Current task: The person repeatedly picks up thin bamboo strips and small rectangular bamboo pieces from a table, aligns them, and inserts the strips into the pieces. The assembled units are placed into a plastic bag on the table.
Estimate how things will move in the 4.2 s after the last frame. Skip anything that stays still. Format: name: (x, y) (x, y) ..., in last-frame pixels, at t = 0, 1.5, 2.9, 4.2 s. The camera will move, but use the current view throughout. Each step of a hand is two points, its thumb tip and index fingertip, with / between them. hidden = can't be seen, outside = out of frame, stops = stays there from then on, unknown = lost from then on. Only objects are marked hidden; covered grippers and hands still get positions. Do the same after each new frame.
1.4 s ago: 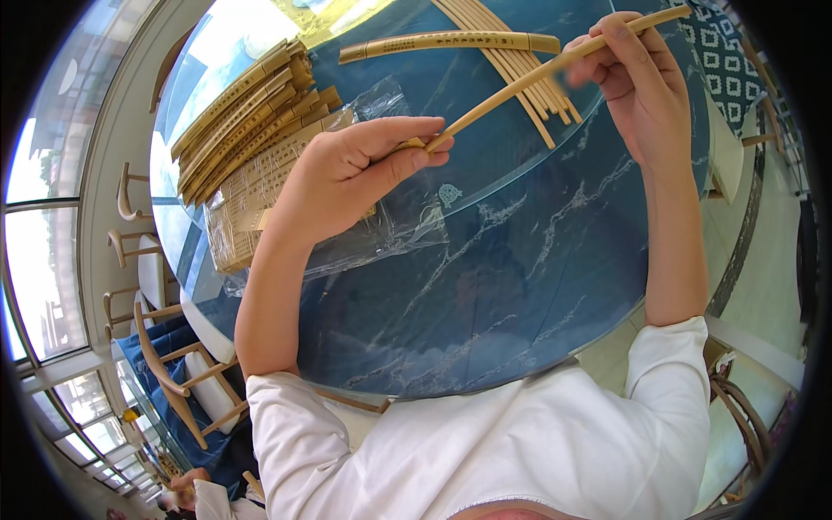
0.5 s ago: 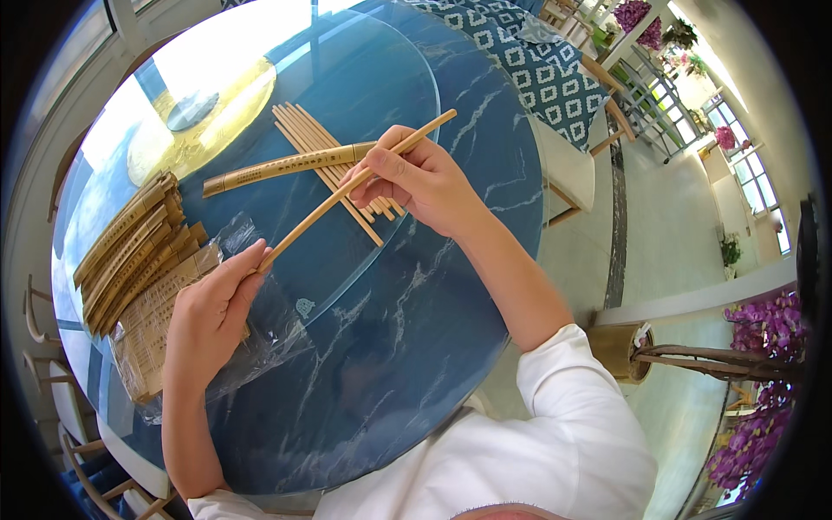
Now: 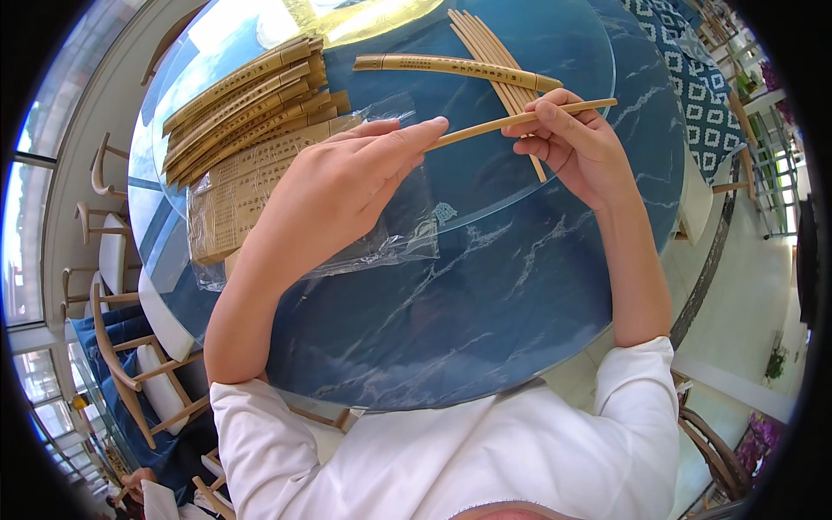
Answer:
bamboo chopstick: (487, 126) (445, 142) hidden hidden
printed brown paper sleeve: hidden (279, 188) (388, 157) (272, 182)
bamboo chopstick: hidden hidden (505, 91) (536, 91)
left hand: (415, 162)/(441, 124) (417, 159)/(411, 156) (401, 164)/(392, 137) (387, 129)/(374, 131)
right hand: (550, 104)/(532, 107) (488, 148)/(488, 132) (549, 146)/(562, 150) (664, 66)/(652, 71)

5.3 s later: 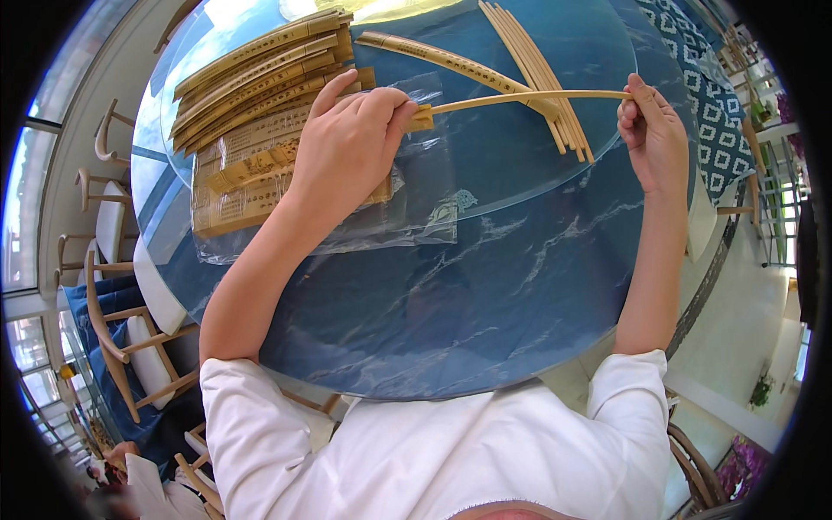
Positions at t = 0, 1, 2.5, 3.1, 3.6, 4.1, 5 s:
printed brown paper sleeve: (279, 157) (293, 142) (296, 181) (302, 179) (295, 175) (298, 171) (483, 87)
printed brown paper sleeve with chopsticks: (464, 65) (464, 65) (464, 65) (464, 65) (464, 65) (464, 65) (482, 71)
bamboo chopstick: (533, 95) (479, 124) (474, 144) hidden hidden hidden hidden
left hand: (411, 104)/(401, 103) (425, 124)/(415, 117) (441, 160)/(439, 151) (445, 165)/(450, 153) (441, 159)/(445, 146) (437, 161)/(442, 147) (457, 93)/(470, 61)
right hand: (635, 77)/(628, 91) (540, 132)/(549, 130) (499, 153)/(504, 148) (479, 173)/(476, 152) (473, 175)/(466, 141) (467, 184)/(461, 141) (540, 114)/(545, 95)

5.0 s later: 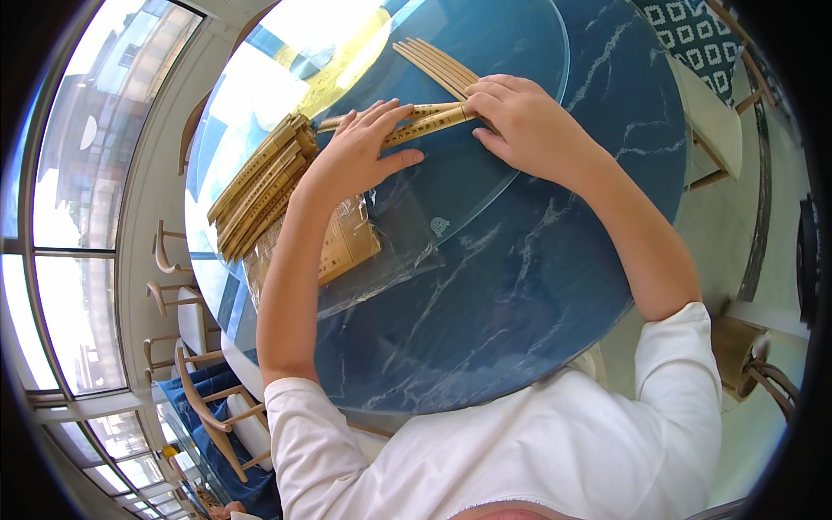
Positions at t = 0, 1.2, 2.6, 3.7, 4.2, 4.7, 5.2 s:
printed brown paper sleeve: (419, 127) (391, 50) (364, 98) stops
printed brown paper sleeve with chopsticks: (419, 110) (380, 48) (346, 101) stops
clear plastic bag of paper sleeves: (331, 240) (331, 240) (320, 254) (320, 248) stops
left hand: (408, 139)/(407, 106) (387, 65)/(355, 57) (317, 207)/(320, 192) (322, 207)/(321, 192) stops
right hand: (479, 122)/(473, 104) (474, 133)/(485, 110) (372, 255)/(360, 231) (363, 244)/(364, 235) (374, 215)/(384, 209) (369, 245)/(366, 224) (359, 236)/(362, 225)

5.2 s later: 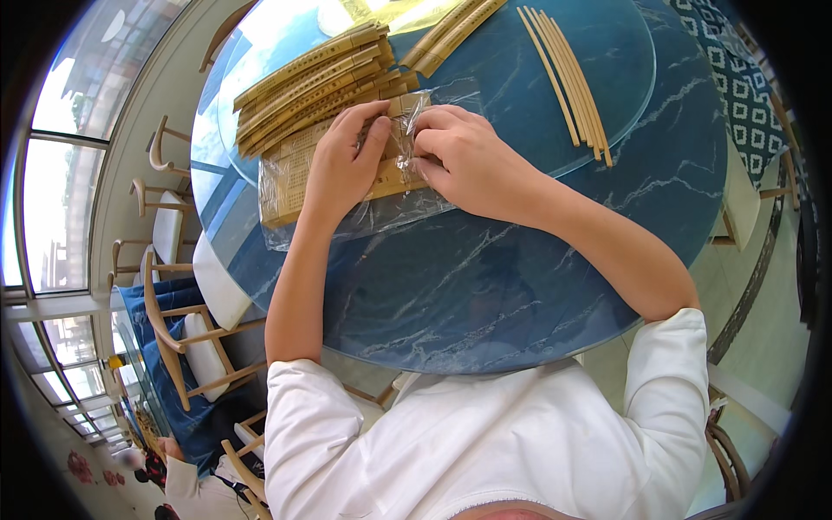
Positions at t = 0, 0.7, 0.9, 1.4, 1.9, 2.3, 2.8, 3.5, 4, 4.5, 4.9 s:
printed brown paper sleeve: hidden (526, 16) (498, 35) (377, 149) (460, 83) (456, 81) (469, 87) (476, 96) (476, 94) (480, 98) (483, 101)
bamboo chopstick: (553, 73) (553, 73) (553, 73) (553, 73) (533, 64) (599, 40) (595, 57) (603, 69) (601, 68) (610, 73) (614, 77)
left hand: (384, 121)/(384, 107) (466, 73)/(466, 44) (405, 75)/(407, 36) (510, 131)/(500, 88) (468, 89)/(481, 85) (463, 87)/(468, 84) (471, 97)/(481, 95) (474, 105)/(484, 101) (474, 108)/(486, 102) (478, 116)/(486, 102) (481, 118)/(488, 103)
right hand: (416, 162)/(420, 153) outside (612, 17)/(588, 35) (529, 100)/(534, 102) (557, 112)/(572, 104) (675, 52)/(662, 49) (731, 77)/(705, 57) (734, 82)/(707, 60) (734, 82)/(706, 62) (737, 83)/(710, 69) (739, 83)/(713, 71)

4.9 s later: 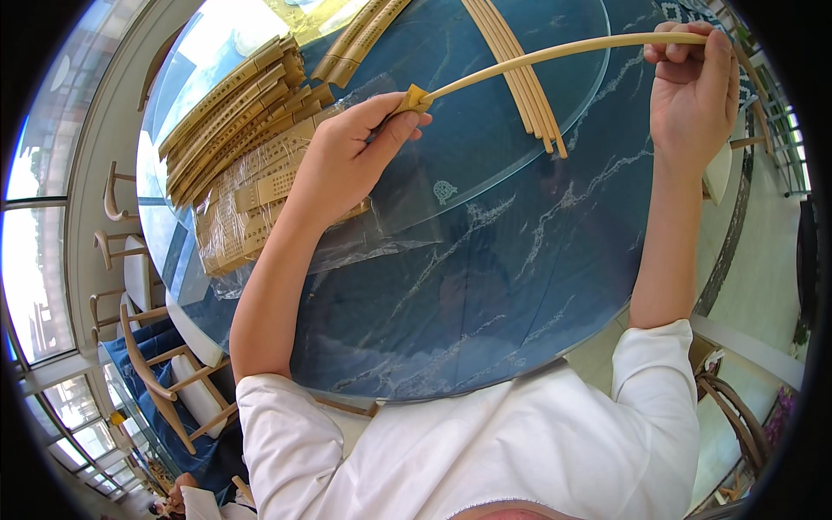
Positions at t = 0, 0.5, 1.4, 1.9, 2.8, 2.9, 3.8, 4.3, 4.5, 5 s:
printed brown paper sleeve: (412, 101) (418, 116) (411, 109) (361, 132) (277, 181) (279, 184) (284, 178) (282, 180) (276, 182) (270, 175)
bamboo chopstick: (566, 49) (599, 55) (564, 43) (510, 47) (461, 90) (455, 96) (445, 114) hidden hidden hidden
left hand: (411, 122)/(418, 101) (414, 127)/(419, 115) (401, 106)/(413, 104) (389, 109)/(390, 94) (416, 119)/(401, 119) (423, 121)/(407, 121) (435, 133)/(424, 128) (433, 133)/(424, 128) (427, 126)/(415, 119) (417, 127)/(413, 106)
right hand: (719, 48)/(688, 34) (714, 43)/(678, 29) (668, 15)/(638, 14) (567, 15)/(560, 39) (531, 57)/(540, 83) (516, 66)/(526, 87) (465, 127)/(473, 113) (462, 138)/(446, 121) (468, 136)/(453, 120) (512, 107)/(537, 110)

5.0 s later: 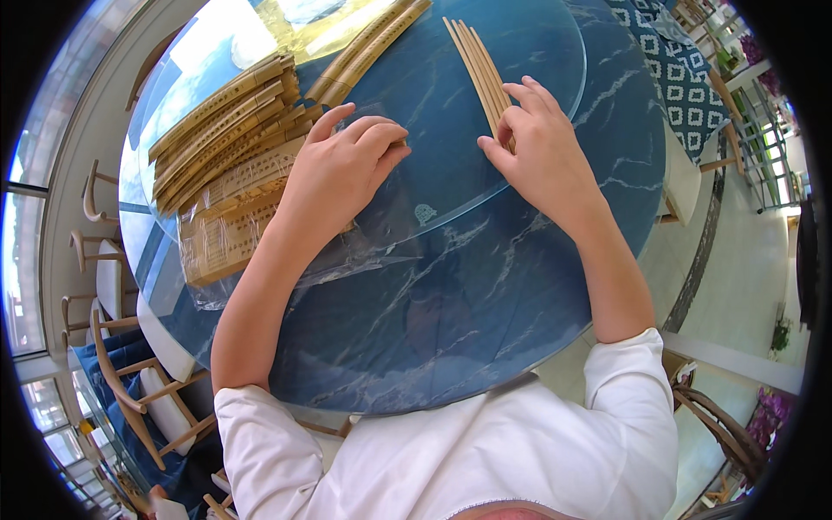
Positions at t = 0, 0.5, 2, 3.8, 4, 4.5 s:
printed brown paper sleeve: (260, 188) (335, 169) (345, 151) (279, 199) (270, 197) (277, 195)
bamboo chopstick: (473, 78) (461, 77) (495, 92) (433, 162) hidden hidden
left hand: (401, 153)/(399, 132) (361, 169)/(351, 150) (371, 159)/(345, 143) (410, 161)/(401, 161) (398, 148)/(388, 148) (404, 159)/(393, 153)
right hand: (489, 137)/(512, 141) (489, 123)/(505, 117) (612, 52)/(583, 56) (446, 174)/(448, 156) (458, 154)/(460, 141) (438, 170)/(441, 159)

